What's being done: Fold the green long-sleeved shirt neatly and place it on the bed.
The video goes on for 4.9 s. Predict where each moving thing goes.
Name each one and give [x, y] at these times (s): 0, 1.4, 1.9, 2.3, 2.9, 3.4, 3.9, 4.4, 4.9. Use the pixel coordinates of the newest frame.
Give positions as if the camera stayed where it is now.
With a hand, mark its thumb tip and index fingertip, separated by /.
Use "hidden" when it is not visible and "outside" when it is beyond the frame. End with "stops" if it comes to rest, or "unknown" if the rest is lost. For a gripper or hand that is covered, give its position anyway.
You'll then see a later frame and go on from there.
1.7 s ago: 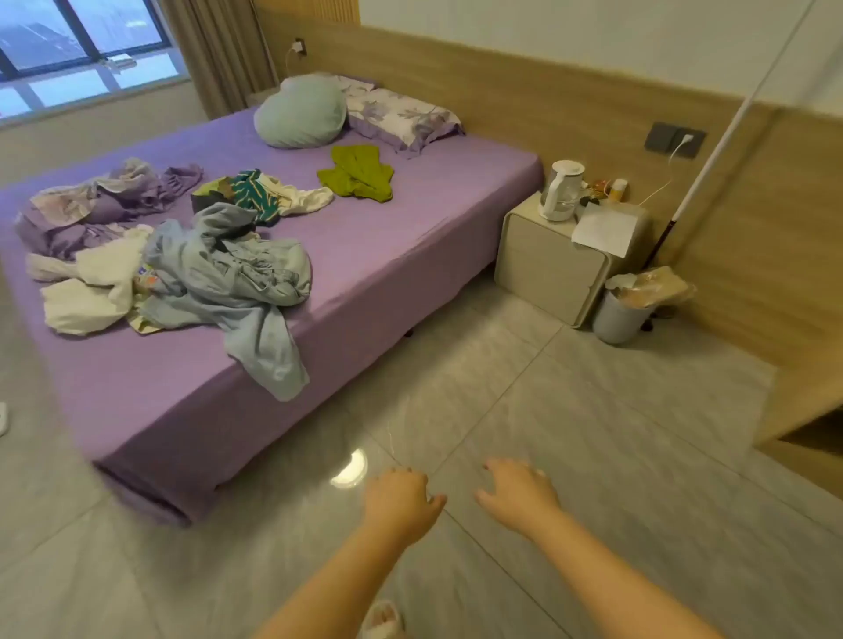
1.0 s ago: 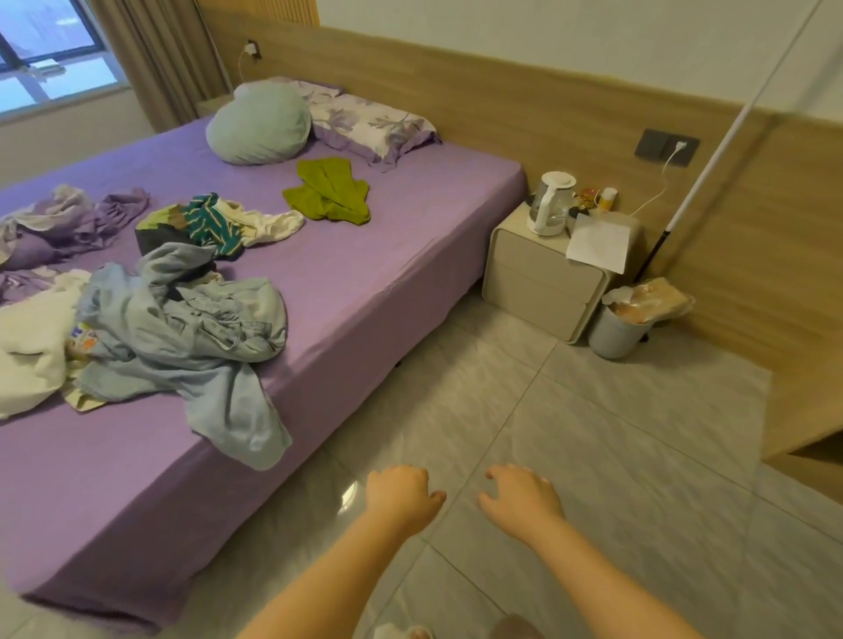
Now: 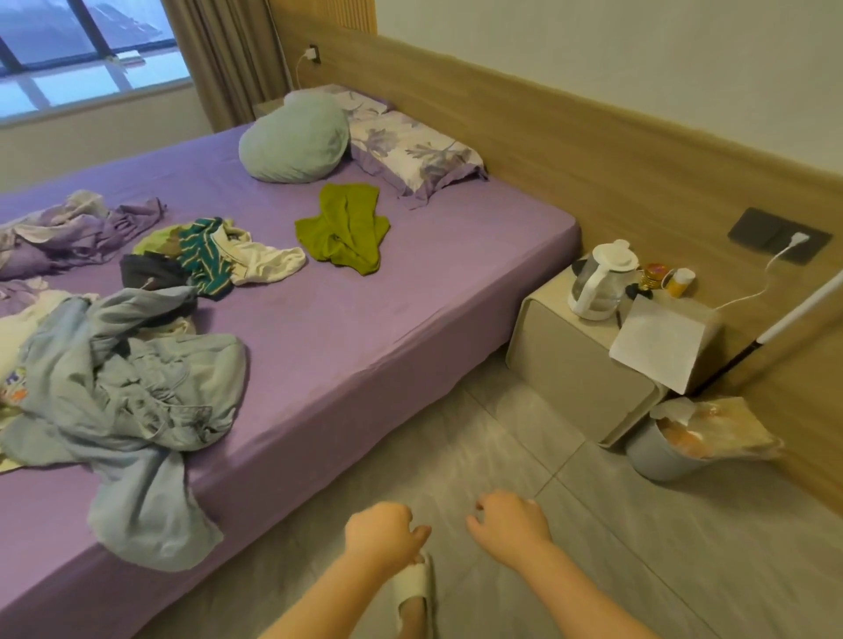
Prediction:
olive green shirt: [345, 228] [345, 228] [345, 228] [345, 228] [345, 228] [345, 228] [345, 228] [345, 225] [344, 177]
left hand: [429, 523]/[407, 525] [426, 285]/[415, 301] [411, 251]/[399, 263] [394, 242]/[382, 255] [375, 215]/[365, 231] [350, 216]/[343, 228] [346, 237]/[339, 243] [349, 245]/[341, 246] [334, 166]/[334, 170]
right hand: [468, 509]/[479, 509] [453, 266]/[456, 269] [434, 236]/[437, 239] [416, 229]/[419, 231] [388, 203]/[389, 208] [370, 213]/[374, 217] [360, 233]/[360, 234] [362, 224]/[360, 226] [355, 195]/[349, 190]

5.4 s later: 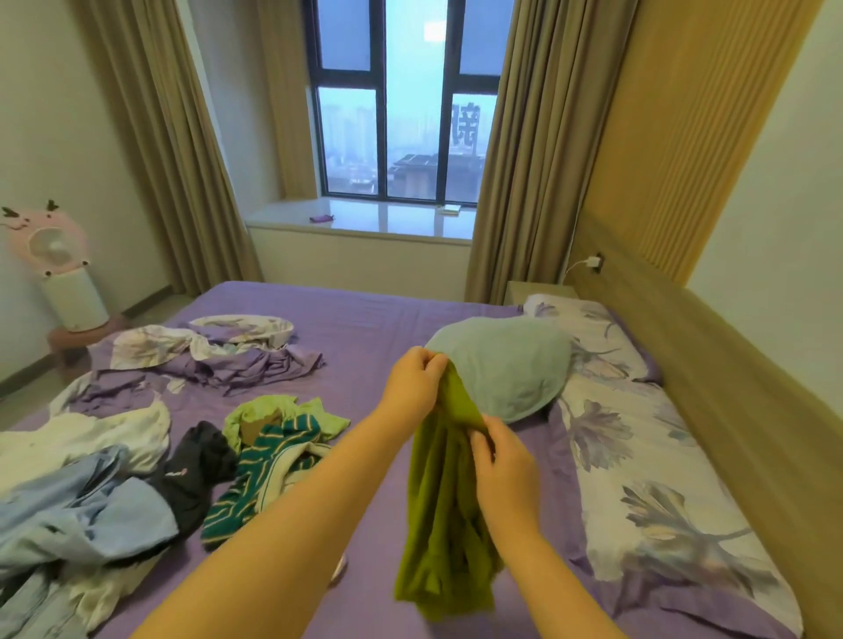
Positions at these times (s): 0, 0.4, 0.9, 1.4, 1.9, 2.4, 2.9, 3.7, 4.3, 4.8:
olive green shirt: [445, 501] [422, 523] [402, 490] [409, 518] [434, 504] [420, 526] [423, 520] [392, 476] [390, 477] [418, 469]
left hand: [442, 354]/[441, 371] [428, 421]/[417, 418] [361, 369]/[363, 393] [367, 377]/[368, 367] [337, 454]/[351, 425] [409, 378]/[405, 384] [378, 431]/[380, 403] [268, 264]/[273, 275] [350, 316]/[360, 319] [396, 335]/[411, 347]
right hand: [477, 429]/[469, 416] [441, 371]/[453, 379] [464, 392]/[457, 382] [506, 367]/[502, 395] [553, 363]/[536, 357] [370, 418]/[386, 372] [398, 357]/[389, 366] [462, 420]/[460, 414] [431, 358]/[430, 334] [480, 340]/[451, 305]

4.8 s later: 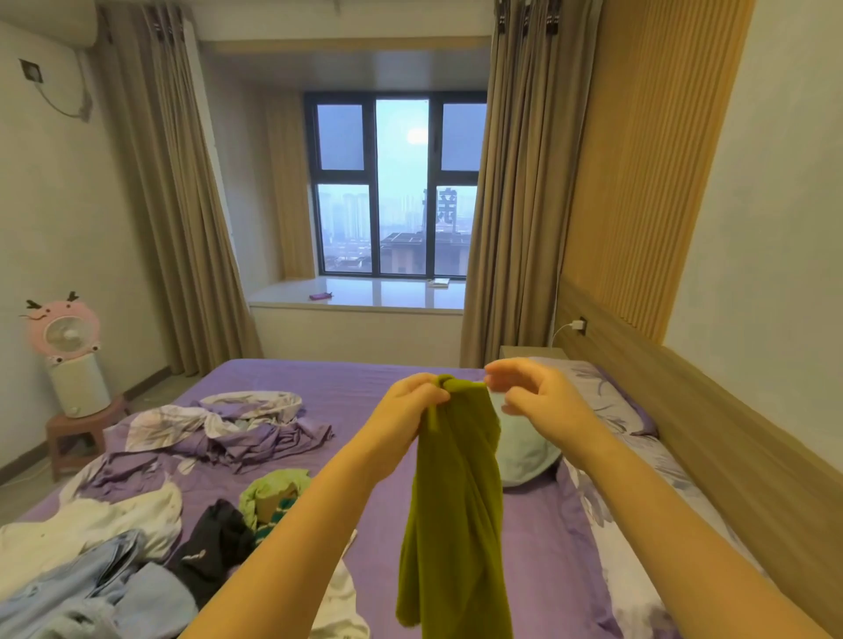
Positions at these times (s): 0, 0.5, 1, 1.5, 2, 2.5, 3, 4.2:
olive green shirt: [456, 514] [449, 512] [462, 535] [421, 581] outside outside outside outside
cream and teal-striped garment: [337, 599] [337, 599] [337, 599] [337, 599] [337, 599] [337, 599] [337, 599] [291, 528]
left hand: [442, 393]/[456, 401] [430, 376]/[439, 373] [366, 395]/[365, 391] [376, 446]/[379, 443] [300, 494]/[300, 499] outside outside [307, 638]/[314, 587]
right hand: [505, 394]/[481, 368] [471, 405]/[469, 400] [522, 400]/[511, 397] [536, 426]/[515, 418] [527, 478]/[512, 483] outside outside [319, 626]/[329, 597]

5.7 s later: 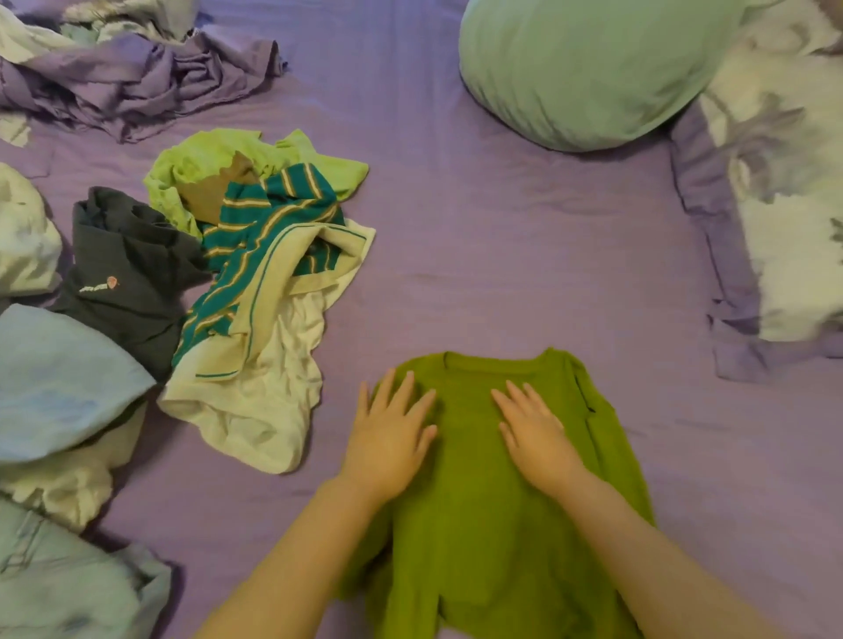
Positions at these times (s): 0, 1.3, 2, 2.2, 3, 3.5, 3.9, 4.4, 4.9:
olive green shirt: [481, 507] [572, 471] [610, 484] [614, 479] [621, 440] [585, 469] [585, 469] [526, 465] [538, 401]
left hand: [433, 419]/[433, 381] [603, 373]/[617, 350] [632, 373]/[652, 349] [637, 369]/[636, 359] [666, 411]/[653, 371] [645, 429]/[622, 392] [539, 436]/[534, 394] [427, 365]/[416, 340] [447, 296]/[432, 301]
right hand: [498, 418]/[491, 383] [628, 419]/[644, 385] [701, 441]/[723, 426] [732, 461]/[732, 450] [756, 459]/[779, 424] [688, 454]/[696, 424] [584, 436]/[587, 393] [534, 345]/[531, 316] [566, 303]/[575, 301]

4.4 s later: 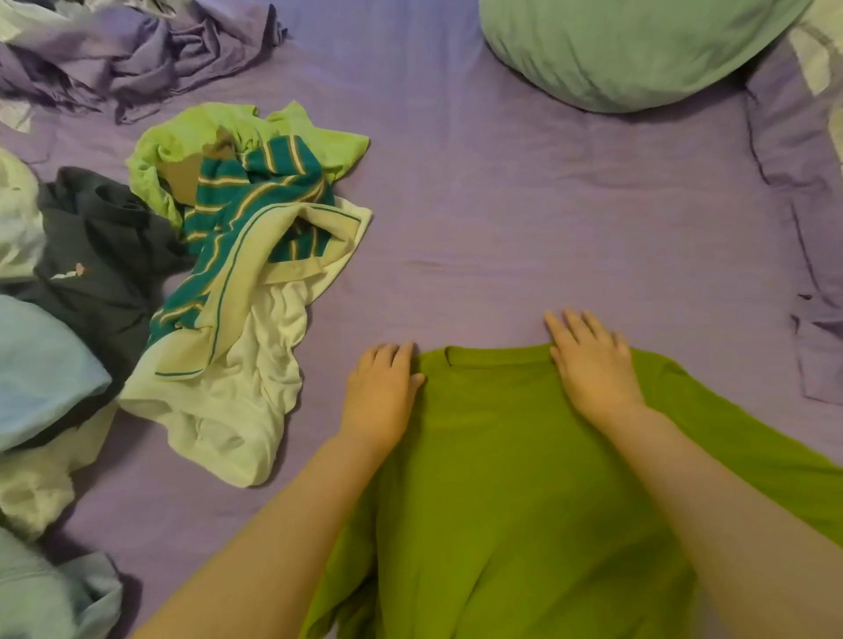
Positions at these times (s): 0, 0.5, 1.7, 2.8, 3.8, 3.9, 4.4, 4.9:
olive green shirt: [520, 507] [539, 432] [487, 465] [481, 464] [500, 467] [501, 466] [498, 456] [480, 444]
left hand: [419, 368]/[409, 338] [446, 287]/[430, 293] [343, 408]/[344, 368] [270, 407]/[271, 392] [273, 424]/[273, 420] [284, 433]/[278, 418] [287, 426]/[282, 406] [189, 325]/[196, 325]
right hand: [553, 347]/[551, 312] [594, 296]/[607, 294] [420, 315]/[416, 303] [378, 329]/[383, 327] [390, 337]/[389, 333] [390, 338]/[390, 333] [386, 342]/[384, 339] [364, 306]/[369, 308]

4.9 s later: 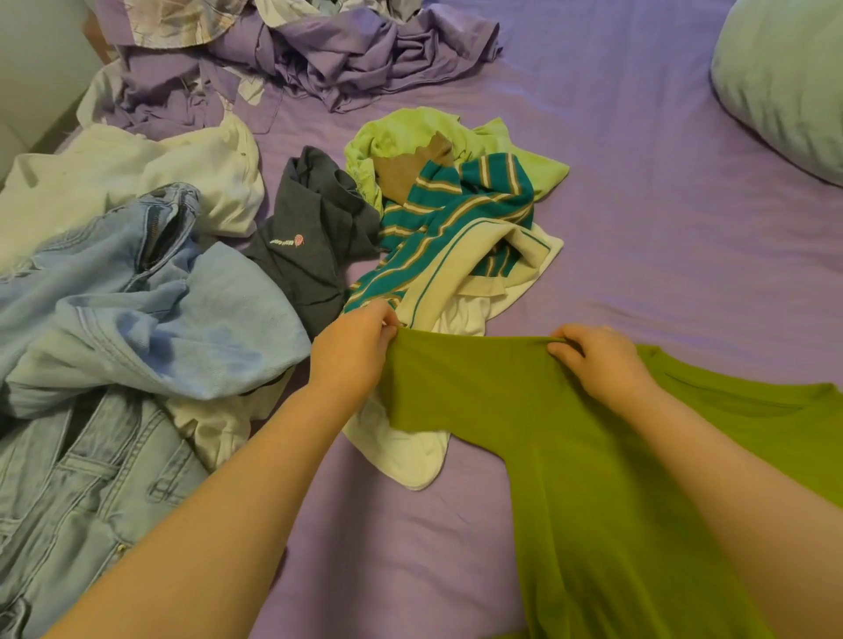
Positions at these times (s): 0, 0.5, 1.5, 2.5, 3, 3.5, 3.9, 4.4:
olive green shirt: [672, 534] [700, 557] [700, 557] outside outside outside outside outside
left hand: [391, 319]/[393, 319] [567, 481]/[567, 420] outside/[506, 595] outside outside outside outside outside
right hand: [549, 342]/[549, 343] [605, 458]/[617, 425] outside outside outside outside outside outside

